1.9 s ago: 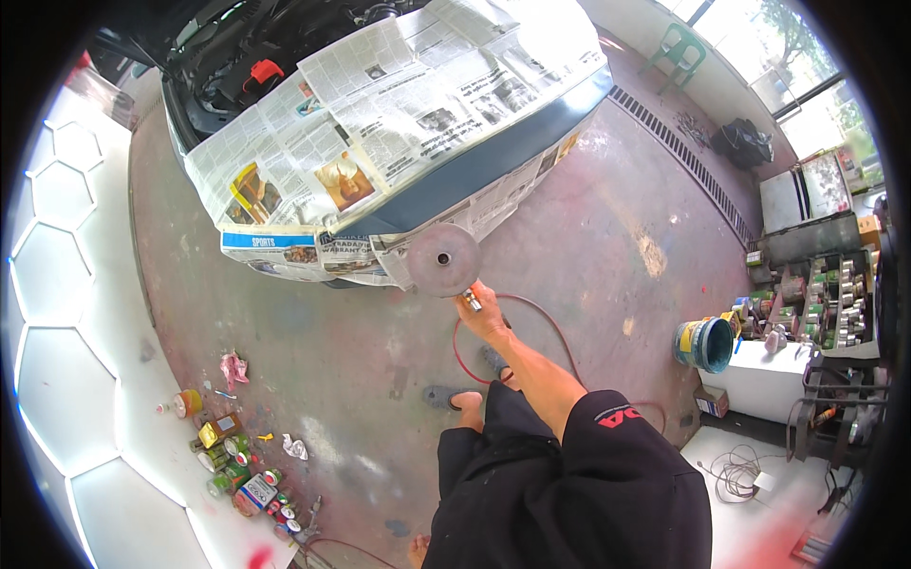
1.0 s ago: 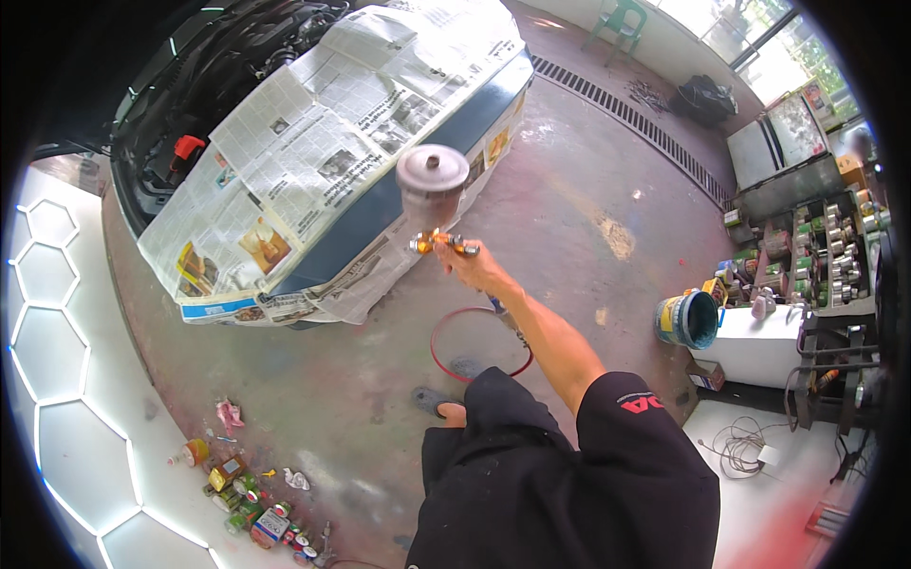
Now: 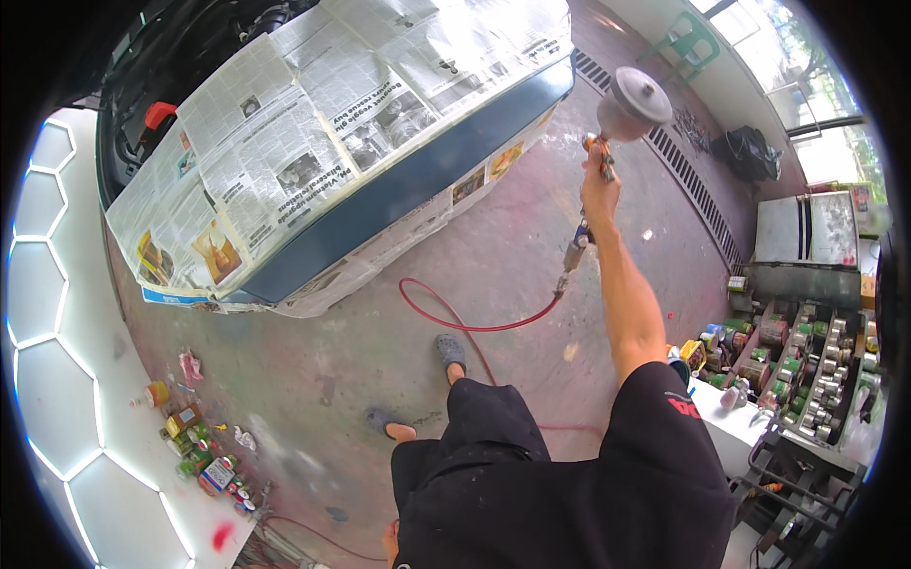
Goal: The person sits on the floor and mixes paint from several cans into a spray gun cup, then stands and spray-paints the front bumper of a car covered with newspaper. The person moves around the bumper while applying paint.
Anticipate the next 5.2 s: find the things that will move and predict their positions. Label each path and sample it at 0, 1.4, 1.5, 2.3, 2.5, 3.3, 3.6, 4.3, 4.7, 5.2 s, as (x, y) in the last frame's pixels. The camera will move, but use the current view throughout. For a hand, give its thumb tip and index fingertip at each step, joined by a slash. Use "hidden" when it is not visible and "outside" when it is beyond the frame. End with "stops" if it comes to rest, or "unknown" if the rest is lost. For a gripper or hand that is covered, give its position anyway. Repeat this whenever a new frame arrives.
orange spray gun with paint cup: (602, 149) (263, 562) outside outside outside (212, 555) (192, 559) (183, 559) (176, 543) (173, 534)
gray paint cup lid: (643, 94) outside outside outside outside outside (182, 566) outside (168, 565) (148, 558)
red air hose: (448, 323) (308, 481) (301, 482) (294, 496) (298, 475) (296, 555) outside outside outside outside
left hand: (397, 514)/(397, 513) (310, 554)/(291, 553) (295, 554)/(280, 554) outside outside (219, 551)/(216, 546) (221, 552)/(212, 540) outside (178, 562)/(156, 555) (146, 562)/(135, 543)
right hand: (591, 150)/(583, 166) outside/(261, 555) outside/(259, 566) (297, 489)/(303, 475) (313, 457)/(318, 445) outside/(187, 556) outside/(165, 565) outside/(167, 557) (186, 556)/(162, 540) (182, 542)/(156, 519)

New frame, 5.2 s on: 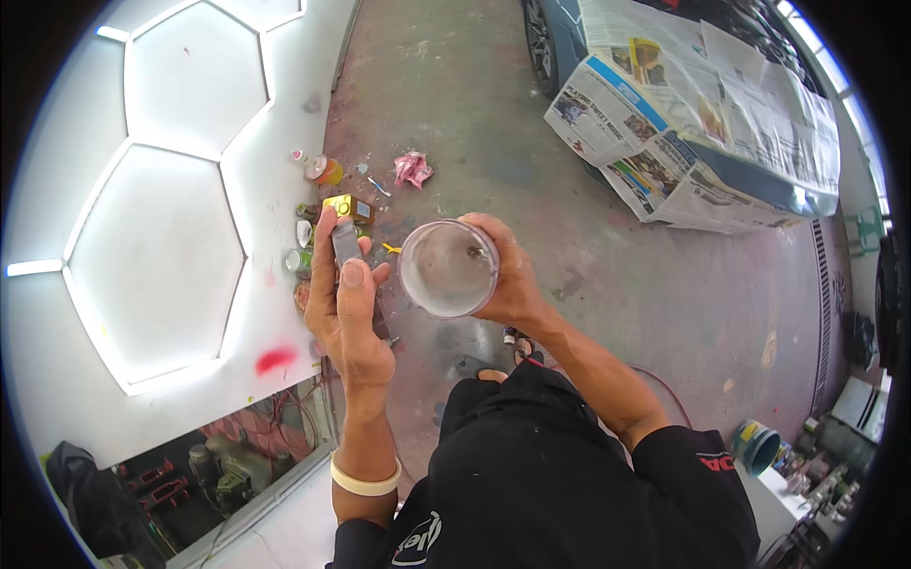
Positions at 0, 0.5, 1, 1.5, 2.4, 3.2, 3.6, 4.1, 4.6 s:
orange spray gun with paint cup: (455, 273) (480, 241) (511, 181) (561, 194) (647, 245) (704, 254) (721, 259) (737, 238) (642, 232)
gray paint cup lid: (349, 263) (455, 240) (474, 166) (562, 172) (640, 220) (709, 234) (743, 243) (750, 223) (666, 250)
red air hose: (658, 380) (723, 357) (722, 295) (717, 305) (721, 315) (763, 331) (779, 358) (795, 362) (786, 364)
left hand: (348, 261)/(330, 212) (481, 243)/(447, 186) (490, 187)/(468, 131) (556, 209)/(579, 153) (639, 241)/(645, 200) (705, 257)/(713, 218) (735, 273)/(749, 229) (740, 252)/(759, 204) (660, 297)/(682, 220)
right hand: (437, 303)/(466, 220) (442, 277)/(475, 205) (467, 206)/(501, 146) (528, 208)/(561, 162) (629, 239)/(651, 224) (686, 246)/(710, 235) (703, 251)/(728, 238) (715, 234)/(745, 212) (605, 292)/(634, 208)

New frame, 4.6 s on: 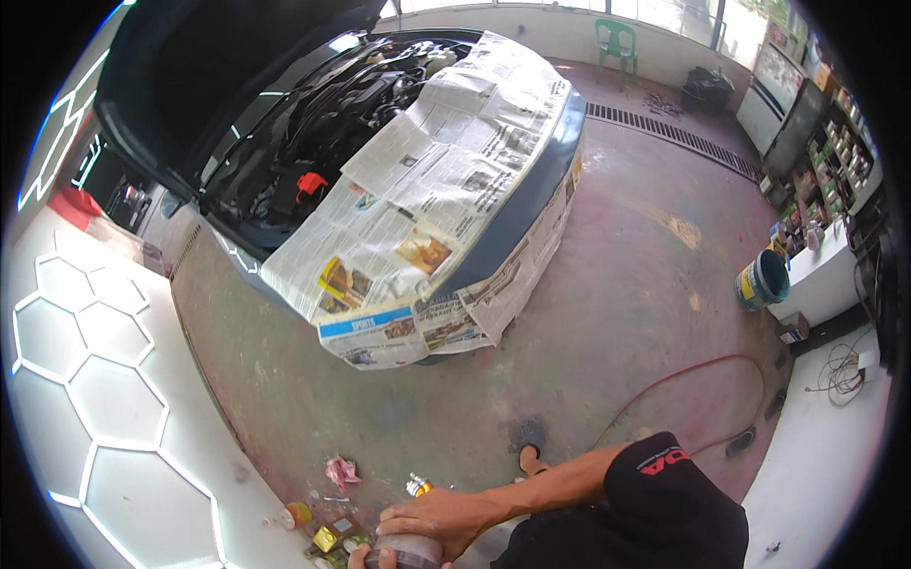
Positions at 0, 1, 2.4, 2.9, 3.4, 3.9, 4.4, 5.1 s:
orange spray gun with paint cup: (417, 512) outside (388, 500) (385, 498) (386, 516) (399, 516) (423, 447) (410, 393)
gray paint cup lid: (406, 558) outside (372, 517) (371, 513) (368, 528) (367, 518) (408, 429) (401, 373)
red air hose: (669, 377) (603, 449) (513, 424) (513, 425) (539, 436) (565, 445) (537, 422) (469, 428)
left hand: (447, 563)/(387, 547) outside (396, 525)/(370, 507) (394, 523)/(369, 504) (394, 534)/(369, 514) (391, 523)/(367, 496) (410, 472)/(379, 455) (480, 488)/(480, 496)
right hand: (436, 562)/(382, 529) (535, 553)/(547, 544) (507, 565)/(538, 541) (501, 559)/(531, 541) (492, 560)/(498, 547) (423, 520)/(419, 501) (441, 456)/(447, 449) (426, 398)/(431, 395)

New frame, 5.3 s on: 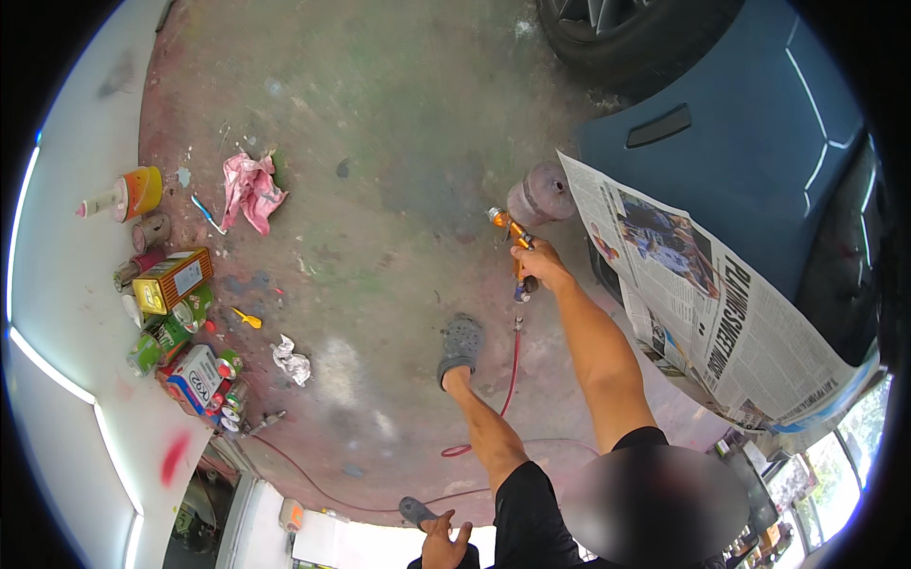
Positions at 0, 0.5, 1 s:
red air hose: (511, 387) (507, 382) (507, 405)
left hand: (471, 525)/(452, 508) (464, 519)/(446, 507) (392, 539)/(375, 522)
right hand: (512, 249)/(514, 250) (514, 247)/(519, 247) (507, 349)/(504, 351)

